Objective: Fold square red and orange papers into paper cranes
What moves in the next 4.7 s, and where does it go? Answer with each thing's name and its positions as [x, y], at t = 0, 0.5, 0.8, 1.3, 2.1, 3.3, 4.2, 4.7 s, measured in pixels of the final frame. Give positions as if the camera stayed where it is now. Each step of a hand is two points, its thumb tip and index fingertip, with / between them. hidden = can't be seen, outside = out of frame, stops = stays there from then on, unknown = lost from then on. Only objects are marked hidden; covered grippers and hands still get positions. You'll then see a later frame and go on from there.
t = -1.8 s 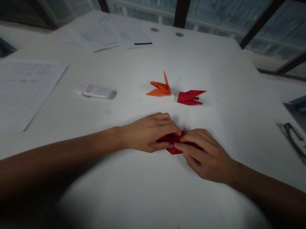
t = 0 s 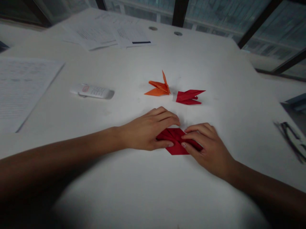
red origami paper crane: [177, 141] [177, 142] [179, 134] [181, 135] [178, 136] [177, 134] [175, 135] [178, 132]
left hand: [174, 147]/[181, 129] [171, 145]/[175, 135] [174, 142]/[182, 119] [170, 132]/[183, 129] [173, 148]/[168, 146] [168, 137]/[187, 124] [174, 143]/[183, 130] [172, 139]/[181, 119]
right hand: [185, 143]/[183, 140] [185, 141]/[186, 141] [188, 140]/[187, 141] [186, 154]/[184, 146] [184, 146]/[182, 147] [186, 143]/[174, 141] [184, 143]/[176, 142] [185, 139]/[179, 130]

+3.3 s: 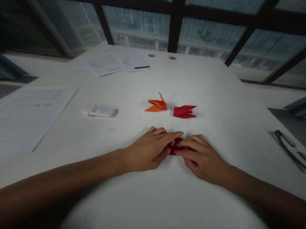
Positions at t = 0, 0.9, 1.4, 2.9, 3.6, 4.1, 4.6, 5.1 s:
left hand: [167, 150]/[184, 136] [173, 156]/[180, 142] [171, 152]/[178, 132] [170, 151]/[178, 138] [171, 152]/[175, 145] [171, 152]/[172, 149] [171, 149]/[170, 148] [171, 152]/[168, 149]
right hand: [185, 155]/[173, 154] [183, 155]/[175, 154] [184, 151]/[177, 142] [183, 155]/[176, 152] [183, 162]/[175, 154] [179, 154]/[176, 150] [178, 152]/[175, 145] [179, 150]/[175, 149]

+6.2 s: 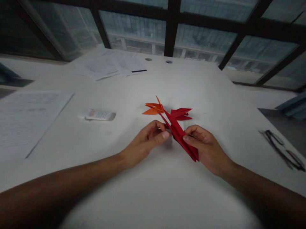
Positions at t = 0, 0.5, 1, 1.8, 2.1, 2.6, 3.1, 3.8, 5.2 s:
red origami paper crane: [178, 133] [177, 144] [176, 145] [176, 142] [177, 143] [176, 148] [176, 142] [179, 145] [177, 139]
left hand: [169, 132]/[164, 132] [179, 147]/[173, 150] [175, 143]/[171, 130] [171, 144]/[176, 136] [175, 146]/[178, 142] [176, 144]/[173, 134] [170, 140]/[165, 125] [167, 149]/[169, 154] [170, 150]/[172, 147]
right hand: [183, 136]/[186, 136] [179, 146]/[184, 144] [180, 140]/[183, 131] [183, 144]/[180, 135] [181, 146]/[181, 141] [182, 145]/[185, 140] [180, 150]/[176, 140] [189, 167]/[184, 166] [182, 144]/[184, 143]

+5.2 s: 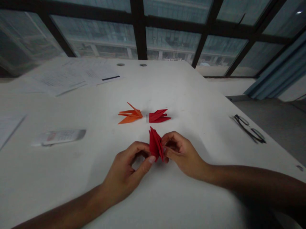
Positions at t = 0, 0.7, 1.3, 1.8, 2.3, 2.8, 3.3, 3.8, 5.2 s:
red origami paper crane: [156, 144] [164, 167] [159, 150] [158, 143] [158, 145] [160, 146] [159, 147] [159, 145] [162, 149]
left hand: [151, 158]/[153, 154] [149, 166]/[156, 167] [150, 161]/[155, 158] [152, 157]/[150, 148] [153, 155]/[149, 142] [157, 158]/[152, 158] [155, 153]/[152, 152] [154, 153]/[152, 152] [154, 154]/[155, 154]
right hand: [160, 149]/[164, 146] [167, 154]/[166, 155] [163, 154]/[169, 151] [161, 155]/[164, 153] [163, 151]/[167, 148] [164, 151]/[167, 151] [164, 150]/[168, 149] [165, 148]/[167, 149] [171, 142]/[168, 144]

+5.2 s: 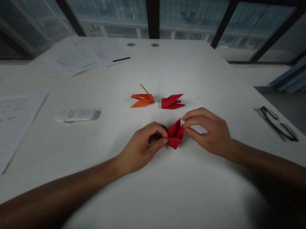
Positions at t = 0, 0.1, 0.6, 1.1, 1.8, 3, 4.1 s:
right hand: [186, 129]/[183, 131] [186, 129]/[182, 131] [185, 130]/[181, 130] [186, 129]/[182, 128] [182, 137]/[178, 130] [183, 133]/[185, 135] [190, 133]/[190, 126]

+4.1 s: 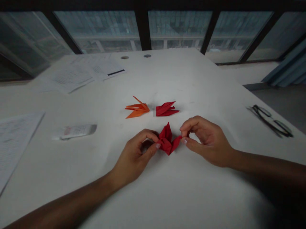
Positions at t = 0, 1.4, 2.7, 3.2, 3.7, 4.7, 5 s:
red origami paper crane: [167, 141] [169, 134] [161, 125] [155, 122] [158, 123] [165, 127] [167, 127]
left hand: [160, 144]/[159, 144] [156, 141]/[157, 144] [149, 130]/[141, 126] [144, 128]/[139, 123] [142, 136]/[142, 121] [154, 140]/[155, 131] [153, 137]/[154, 131]
right hand: [184, 140]/[183, 133] [185, 117]/[189, 121] [185, 116]/[188, 122] [184, 116]/[187, 122] [178, 130]/[178, 129] [176, 130]/[176, 125] [180, 123]/[177, 121]

